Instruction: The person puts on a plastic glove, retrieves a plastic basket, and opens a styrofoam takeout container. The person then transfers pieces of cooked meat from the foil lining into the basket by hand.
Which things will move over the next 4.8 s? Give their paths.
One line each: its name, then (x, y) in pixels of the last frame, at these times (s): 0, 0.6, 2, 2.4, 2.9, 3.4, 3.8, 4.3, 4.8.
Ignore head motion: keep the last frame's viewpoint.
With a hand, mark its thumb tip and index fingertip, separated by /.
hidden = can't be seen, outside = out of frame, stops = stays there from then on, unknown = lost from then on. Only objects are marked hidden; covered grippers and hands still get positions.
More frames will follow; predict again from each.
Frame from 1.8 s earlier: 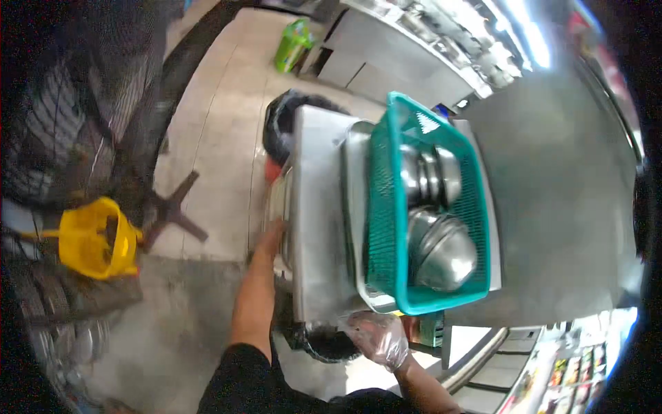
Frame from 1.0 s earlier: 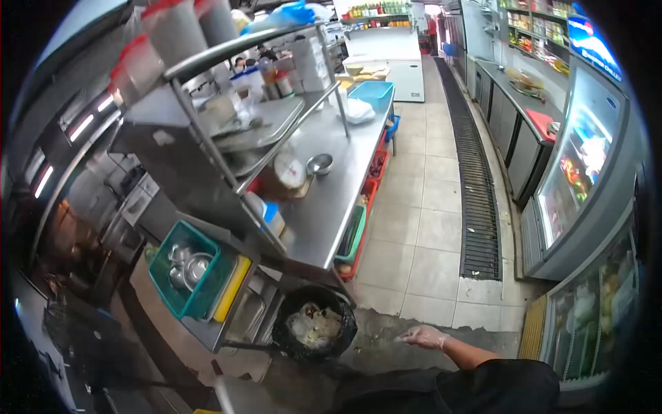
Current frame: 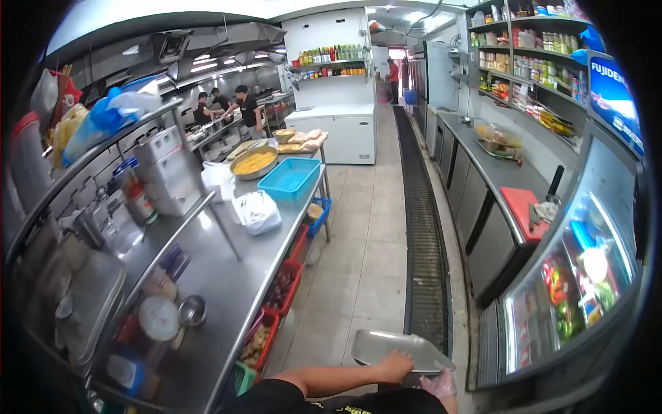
metal tray: (398, 351) (387, 208) (287, 189) stops
white styrofoam clamshell container: (254, 209) (254, 209) (254, 209) (242, 205) (242, 218) (241, 209) stops
left hand: (400, 372)/(403, 371) (317, 215)/(315, 223) (266, 188)/(256, 190) (259, 199)/(247, 201) (236, 223)/(232, 232) (255, 206)/(244, 207) (267, 200)/(260, 200) (265, 205)/(249, 201) (234, 199)/(234, 204)
right hand: (441, 363)/(431, 361) (415, 217)/(415, 219) (320, 147)/(320, 155) (258, 161)/(254, 171) (252, 194)/(248, 194) (253, 195)/(253, 195) (266, 187)/(264, 189) (275, 186)/(274, 187) (273, 181)/(270, 184)

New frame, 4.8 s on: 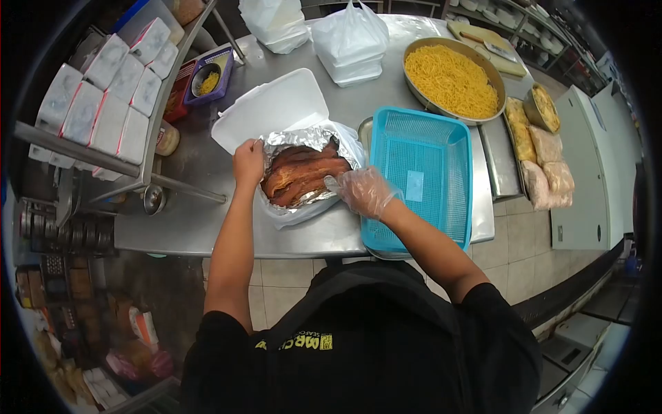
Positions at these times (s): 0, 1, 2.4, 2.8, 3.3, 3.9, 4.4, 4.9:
aluminum foil sheet: (304, 166) (295, 152) (291, 153) (298, 156) stops
forked piece of cooked meat: (301, 170) (290, 165) (288, 171) (276, 164) (386, 133) (422, 173) stops
long strip of cooked meat: (308, 190) (308, 190) (308, 190) (308, 190) (308, 190) (308, 190) (308, 190) (295, 186)
left hand: (261, 142)/(260, 146) (257, 154)/(257, 166) (255, 177)/(255, 176) (255, 178)/(256, 175) (260, 185)/(256, 180) (275, 202)/(259, 193) (371, 237)/(363, 222) (280, 213)/(270, 202)
right hand: (347, 192)/(344, 185) (291, 189)/(277, 162) (301, 183)/(285, 153) (287, 158)/(265, 140) (386, 133)/(399, 105) (452, 166)/(460, 167) (454, 165)/(463, 157) (294, 190)/(305, 169)

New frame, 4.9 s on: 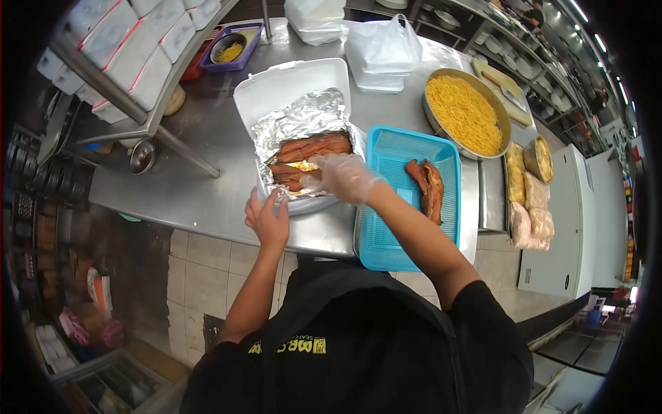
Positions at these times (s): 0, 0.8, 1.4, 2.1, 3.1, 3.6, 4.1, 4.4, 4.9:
white styrofoam clamshell container: (300, 131) (300, 131) (300, 131) (300, 131) (312, 145) (327, 172) (327, 170) (308, 169) (255, 114)
aluminum foil sheet: (304, 144) (304, 151) (309, 145) (303, 144) (315, 162) (326, 168) (339, 175) (348, 180) (280, 117)
long strip of cooked meat: (301, 177) (338, 111) (402, 211) stops
strip of cooked meat: (313, 147) (313, 147) (313, 147) (310, 161) (409, 200) stops
left hand: (282, 200)/(274, 187) (284, 191)/(263, 178) (281, 189)/(261, 180) (280, 191)/(260, 183) (234, 133)/(244, 130) (293, 181)/(267, 168) (298, 183)/(269, 176) (259, 163)/(261, 162) (229, 134)/(231, 141)
right hand: (308, 180)/(320, 162) (350, 143)/(354, 128) (387, 176)/(394, 169) (308, 166)/(318, 160) (459, 201)/(457, 202) (441, 192)/(428, 195) (423, 192)/(419, 194) (417, 193)/(415, 193) (431, 201)/(425, 201)

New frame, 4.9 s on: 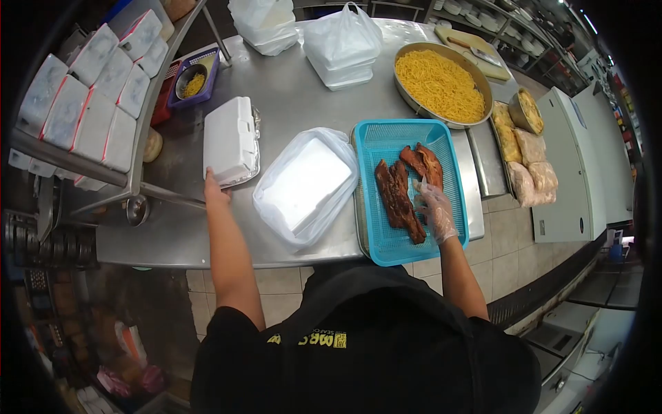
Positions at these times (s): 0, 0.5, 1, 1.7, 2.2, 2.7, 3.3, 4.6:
white styrofoam clamshell container: (232, 142) (207, 147) stops
aluminum foil sheet: (255, 140) (225, 143) stops
white styrofoam clamshell container: (305, 186) (305, 186) (305, 185) (279, 158) (291, 162) (295, 168) (295, 168) (276, 150)
aluminum foil sheet: hidden hidden hidden (303, 177) (303, 177) (304, 180) (305, 177) (289, 153)
left hand: (213, 167)/(216, 172) (336, 236)/(335, 233) (295, 210)/(303, 211) (270, 161)/(249, 142) (359, 213)/(352, 206) (325, 209)/(322, 207) (313, 201)/(303, 186) (254, 156)/(243, 139)
right hand: (425, 187)/(420, 186) (434, 175)/(431, 187) (415, 170)/(410, 180) (412, 185)/(413, 188) (463, 178)/(433, 171) (408, 172)/(391, 166) (375, 186)/(364, 180) (318, 174)/(313, 163)

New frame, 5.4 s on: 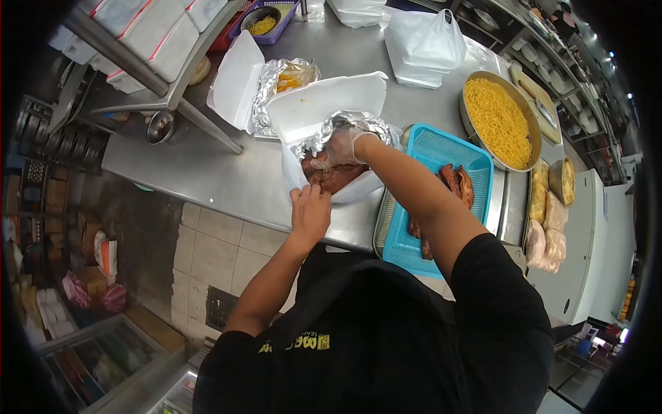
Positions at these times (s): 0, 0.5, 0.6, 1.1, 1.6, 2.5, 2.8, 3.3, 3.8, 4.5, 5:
thick piece of cooked meat: (329, 160) (363, 149) (342, 160) (399, 121) (454, 212) (446, 196) stops
left hand: (330, 205)/(326, 199) (338, 164)/(346, 146) (322, 139)/(323, 124) (311, 147)/(311, 132) (316, 185)/(297, 163) (301, 194)/(293, 177) (306, 194)/(295, 180) (301, 197)/(294, 183) (300, 193)/(292, 179) stops
right hand: (322, 165)/(339, 155) (337, 163)/(333, 159) (346, 166)/(344, 164) (404, 132)/(407, 123) (465, 176)/(471, 183) (329, 194)/(321, 167) (325, 195)/(314, 163) (320, 193)/(323, 157) (313, 196)/(308, 161) (322, 191)/(313, 172) (320, 190)/(315, 171)

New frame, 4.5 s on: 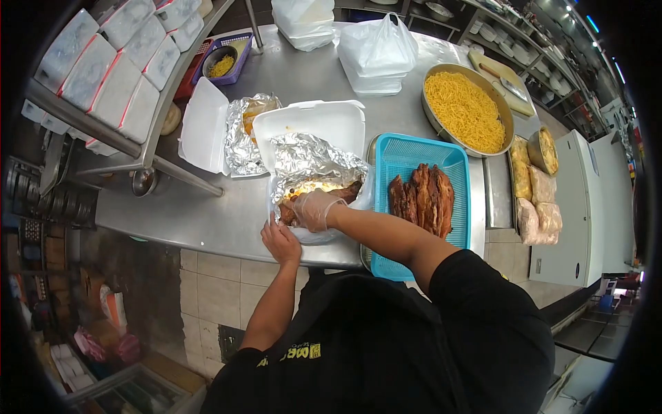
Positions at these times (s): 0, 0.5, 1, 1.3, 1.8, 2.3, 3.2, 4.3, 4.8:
white styrofoam clamshell container: (224, 129) (224, 129) (224, 129) (224, 129) (224, 129) (227, 132) (263, 113) (211, 127) (305, 132)
white styrofoam clamshell container: (312, 164) (312, 164) (312, 164) (312, 164) (312, 164) (312, 164) (312, 163) (320, 111) (296, 107)
aluminum foil sheet: (316, 170) (316, 170) (316, 170) (316, 170) (316, 170) (316, 170) (310, 180) (327, 123) (281, 97)
white plastic bag: (320, 208) (320, 208) (320, 208) (320, 208) (320, 208) (320, 208) (315, 206) (331, 150) (309, 160)
large slab of cooked meat: (319, 203) (317, 205) (311, 173) (348, 160) (454, 196) (427, 204) stops
left hand: (281, 223)/(272, 213) (280, 223)/(271, 212) (280, 224)/(271, 213) (281, 225)/(272, 213) (283, 225)/(272, 212) (230, 167)/(219, 179) (257, 127)/(262, 135) (210, 147)/(219, 142) (278, 143)/(276, 138)
right hand: (301, 219)/(290, 202) (298, 218)/(291, 201) (317, 184)/(314, 153) (357, 141)/(370, 116) (470, 162)/(466, 156) (369, 211)/(372, 194) (353, 218)/(351, 201) (369, 138)/(372, 138) (341, 174)/(336, 166)

